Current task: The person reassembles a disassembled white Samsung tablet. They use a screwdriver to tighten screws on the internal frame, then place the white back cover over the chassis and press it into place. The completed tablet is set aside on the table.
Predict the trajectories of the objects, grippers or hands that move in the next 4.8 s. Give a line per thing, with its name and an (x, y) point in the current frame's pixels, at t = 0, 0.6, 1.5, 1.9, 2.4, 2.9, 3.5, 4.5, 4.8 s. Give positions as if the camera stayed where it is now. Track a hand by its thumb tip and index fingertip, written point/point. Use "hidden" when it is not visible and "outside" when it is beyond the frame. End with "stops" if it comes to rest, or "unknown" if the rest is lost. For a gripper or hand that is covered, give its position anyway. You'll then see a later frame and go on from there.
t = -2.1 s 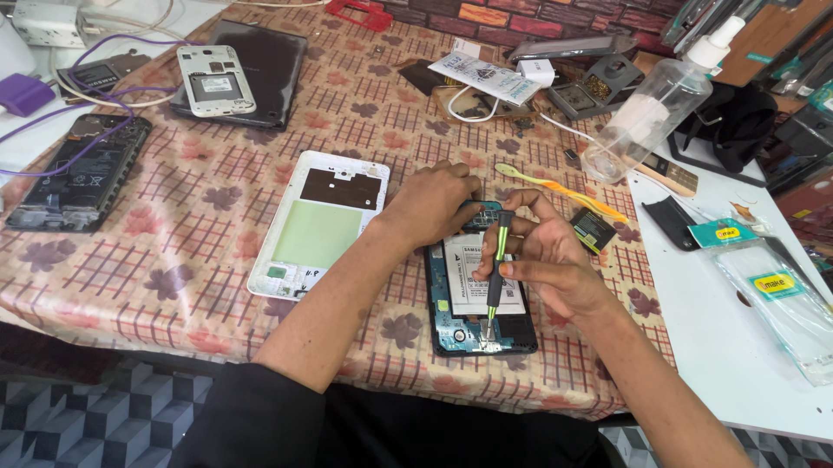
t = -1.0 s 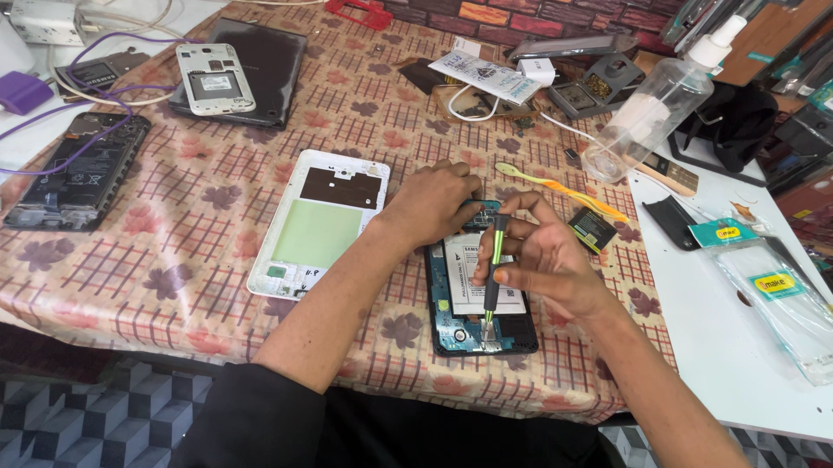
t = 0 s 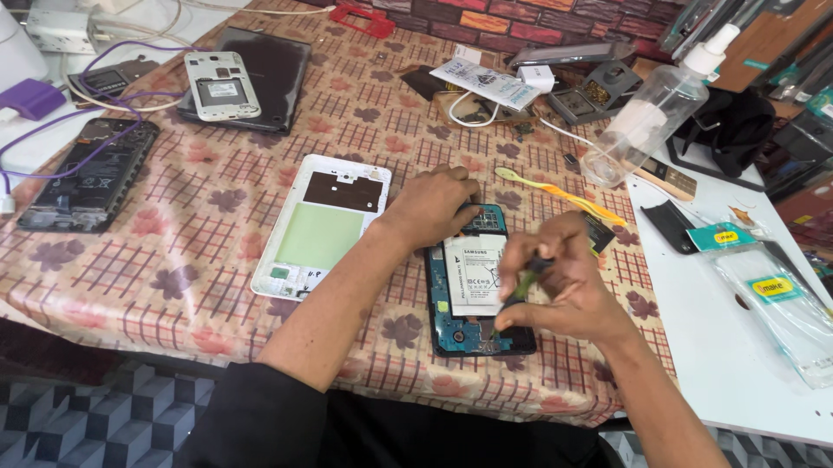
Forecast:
black and green screwdriver: (521, 289) (499, 305) (516, 233) (505, 153) (475, 152) (470, 151) (469, 157) (472, 157) (478, 155)
left hand: (476, 213)/(467, 200) (475, 212)/(467, 200) (430, 178)/(437, 176) (431, 193)/(437, 188) (433, 191)/(437, 169) (427, 193)/(435, 173) (427, 194)/(434, 191) stops
right hand: (503, 315)/(538, 255) (499, 330)/(508, 287) (513, 235)/(545, 178) (509, 165)/(534, 106) (476, 156)/(509, 101) (454, 159)/(492, 106) (464, 162)/(498, 121) (460, 166)/(497, 116) (471, 162)/(508, 117)

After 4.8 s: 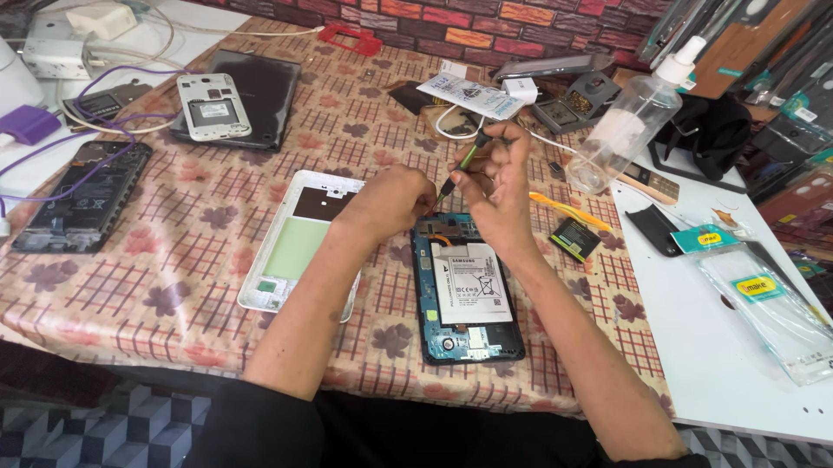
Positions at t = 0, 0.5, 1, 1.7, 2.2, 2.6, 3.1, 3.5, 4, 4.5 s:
black and green screwdriver: (461, 169) (506, 155) (499, 157) (497, 159) (492, 161) stops
left hand: (419, 208)/(427, 207) (421, 210)/(426, 204) (426, 206)/(429, 199) (424, 209)/(433, 196) (430, 210)/(435, 200) (419, 208)/(426, 206) (424, 204)/(424, 196) (440, 209)/(434, 204) (437, 216)/(446, 177) (440, 215)/(449, 173)
right hand: (455, 175)/(487, 132) (506, 156)/(550, 117) (500, 159)/(542, 119) (494, 160)/(535, 122) (489, 162)/(529, 123) (486, 162)/(528, 123) stops

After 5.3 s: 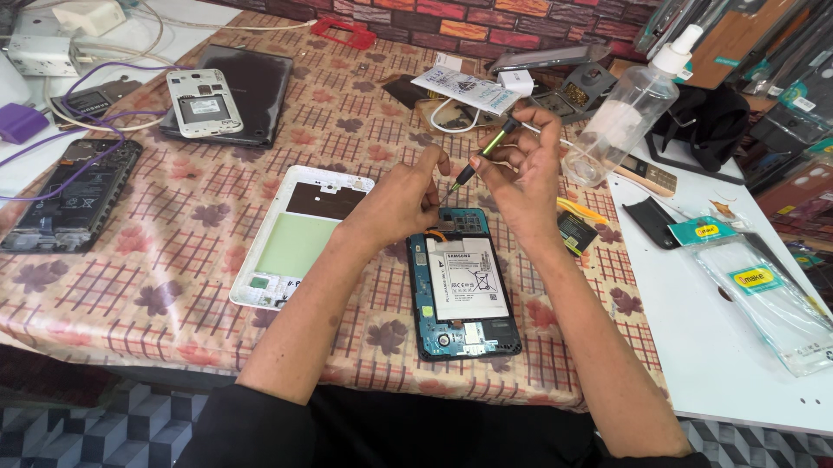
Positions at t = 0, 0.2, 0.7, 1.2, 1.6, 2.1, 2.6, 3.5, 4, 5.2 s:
black and green screwdriver: (479, 157) (478, 158) (477, 159) (474, 162) (489, 158) (488, 161) (487, 163) (476, 165) (482, 162) (493, 166)
white tablet back cover: (299, 239) (299, 239) (299, 239) (299, 239) (299, 239) (299, 239) (299, 239) (299, 239) (290, 240) (314, 184)
left hand: (434, 213)/(442, 169) (433, 213)/(441, 169) (433, 213)/(443, 169) (435, 214)/(443, 170) (437, 201)/(445, 195) (435, 215)/(447, 211) (434, 216)/(448, 212) (432, 215)/(447, 212) (389, 184)/(369, 153) (352, 88)/(315, 86)
right hand: (473, 161)/(514, 116) (473, 160)/(513, 117) (470, 162)/(511, 119) (467, 163)/(507, 119) (483, 163)/(513, 116) (484, 165)/(513, 116) (478, 166)/(506, 119) (466, 160)/(485, 121) (467, 163)/(493, 120) (477, 167)/(512, 122)

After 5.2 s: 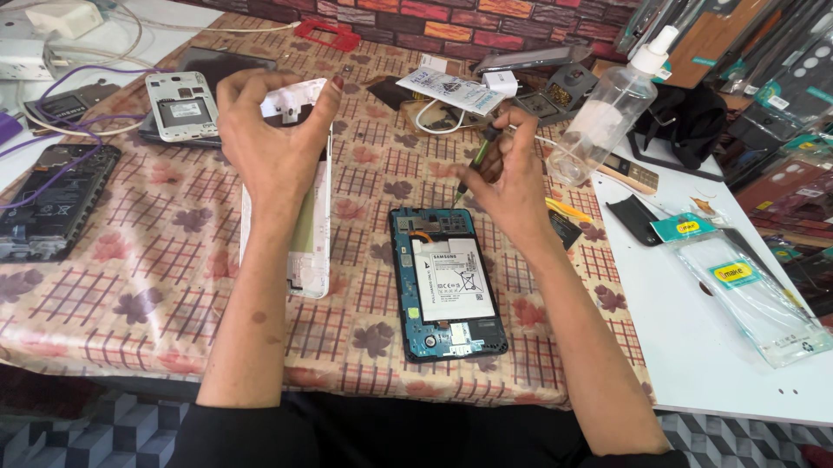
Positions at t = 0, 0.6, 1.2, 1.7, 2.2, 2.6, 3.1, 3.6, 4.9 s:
black and green screwdriver: (474, 168) (462, 163) (484, 162) (481, 188) (477, 222) stops
white tablet back cover: (294, 189) (315, 176) (383, 235) (272, 180) (332, 231) (444, 150) (465, 162) (455, 168) (433, 264)
left hand: (332, 91)/(294, 89) (218, 85)/(290, 66) (371, 172)/(383, 149) (305, 94)/(319, 65) (359, 132)/(386, 104) (374, 165)/(353, 114) (382, 180)/(366, 143) (369, 133)/(365, 111) (427, 181)/(433, 156)
right hand: (461, 168)/(495, 123) (459, 180)/(479, 121) (476, 160)/(511, 115) (479, 205)/(470, 168) (393, 205)/(408, 165) (476, 161)/(465, 146) (500, 162)/(492, 142) (488, 162)/(483, 139) (448, 187)/(445, 174)

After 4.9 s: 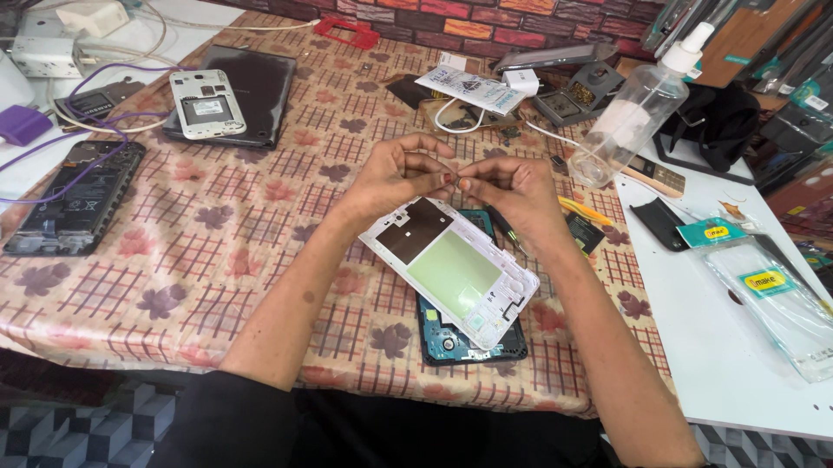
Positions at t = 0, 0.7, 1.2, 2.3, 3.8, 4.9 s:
white tablet back cover: (449, 264) (449, 264) (446, 264) (404, 114) (411, 123) (397, 116)
left hand: (444, 180)/(450, 155) (402, 182)/(395, 178) (406, 205)/(393, 198) (315, 85)/(333, 95) (315, 92)/(329, 95) (297, 91)/(313, 91)
right hand: (465, 186)/(463, 173) (460, 241)/(459, 226) (460, 229)/(454, 228) (523, 166)/(519, 171) (542, 187)/(547, 165) (494, 188)/(488, 174)

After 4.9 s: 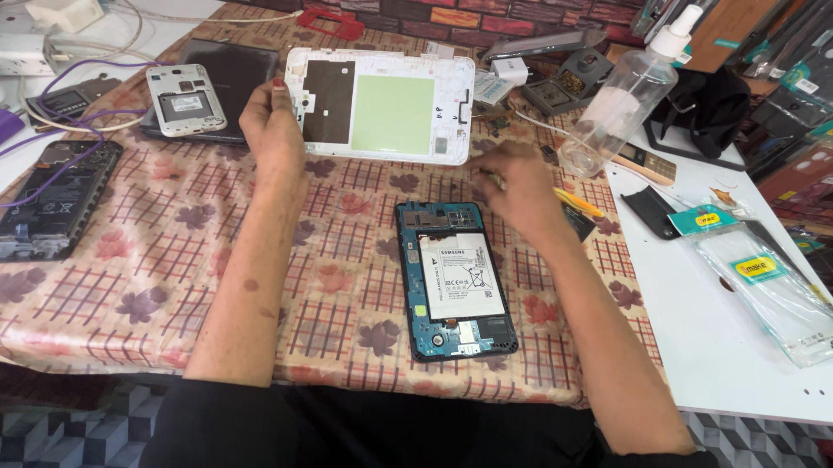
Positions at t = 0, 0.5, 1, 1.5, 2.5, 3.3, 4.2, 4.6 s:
white tablet back cover: (380, 108) (383, 109) (420, 141) (460, 123) (443, 262) (456, 280) (446, 296) (441, 282)
opened Samsung tablet body with battery: (456, 279) (456, 279) (456, 279) (456, 279) (456, 279) (456, 279) (445, 299) (440, 285)
left hand: (278, 84)/(294, 84) (282, 84)/(299, 84) (328, 100)/(337, 85) (330, 73)/(385, 88) (426, 186)/(429, 166) (421, 253)/(420, 211) (429, 274)/(421, 210) (434, 242)/(424, 184)
right hand: (482, 180)/(476, 166) (494, 167)/(496, 161) (580, 124)/(576, 106) (512, 151)/(516, 120) (468, 215)/(450, 171) (462, 247)/(452, 191) (448, 199)/(484, 218) (443, 201)/(459, 215)

